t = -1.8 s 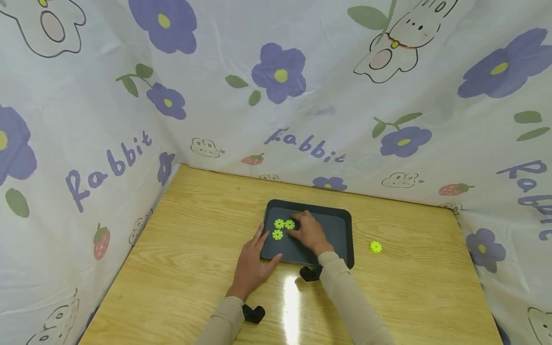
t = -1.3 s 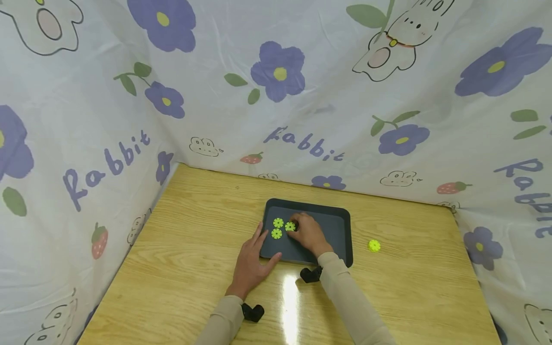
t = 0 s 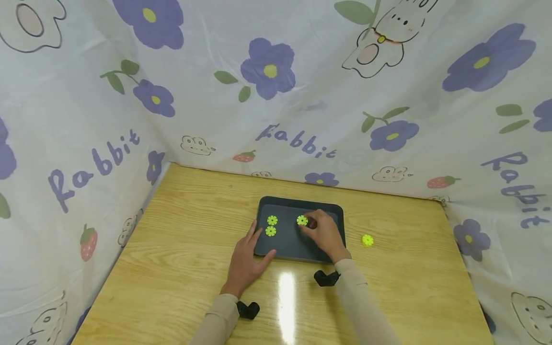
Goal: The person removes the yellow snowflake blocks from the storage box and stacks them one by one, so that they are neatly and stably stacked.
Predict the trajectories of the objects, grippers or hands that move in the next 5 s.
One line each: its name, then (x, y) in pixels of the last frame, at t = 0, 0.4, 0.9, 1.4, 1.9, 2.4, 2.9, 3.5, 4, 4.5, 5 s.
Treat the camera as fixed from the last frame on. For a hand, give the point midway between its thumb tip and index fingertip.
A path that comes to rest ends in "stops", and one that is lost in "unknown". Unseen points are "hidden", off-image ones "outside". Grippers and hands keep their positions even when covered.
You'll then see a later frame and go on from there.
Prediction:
yellow snowflake block: (302, 220) (337, 214) (372, 224) (373, 236) (369, 236) stops
right hand: (293, 221) (327, 214) (361, 224) (363, 236) (360, 236) (359, 237) (364, 218) (296, 211) (264, 230) stops

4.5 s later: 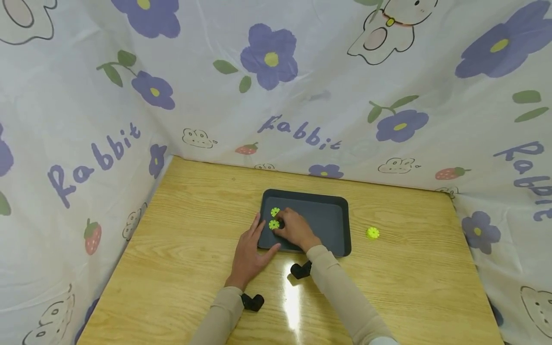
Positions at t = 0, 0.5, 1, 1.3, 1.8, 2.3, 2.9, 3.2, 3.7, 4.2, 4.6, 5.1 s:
yellow snowflake block: (273, 224) (274, 225) (277, 226) (279, 227) (297, 221) (334, 216) (373, 225) (379, 229) (374, 229) stops
right hand: (266, 224) (265, 224) (267, 225) (269, 226) (288, 221) (324, 216) (361, 224) (367, 228) (365, 229) (365, 229) (365, 215) (314, 202)

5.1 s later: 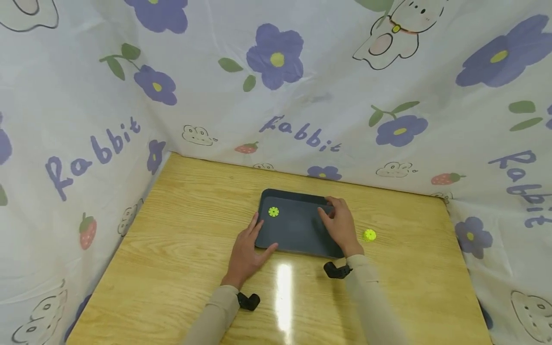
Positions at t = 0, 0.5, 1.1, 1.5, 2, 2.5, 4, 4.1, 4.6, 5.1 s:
yellow snowflake block: (273, 212) (273, 212) (275, 215) (277, 216) (280, 220) (298, 214) (374, 231) stops
right hand: (313, 202) (270, 211) (266, 214) (267, 215) (271, 219) (289, 215) (364, 230) (363, 231) stops

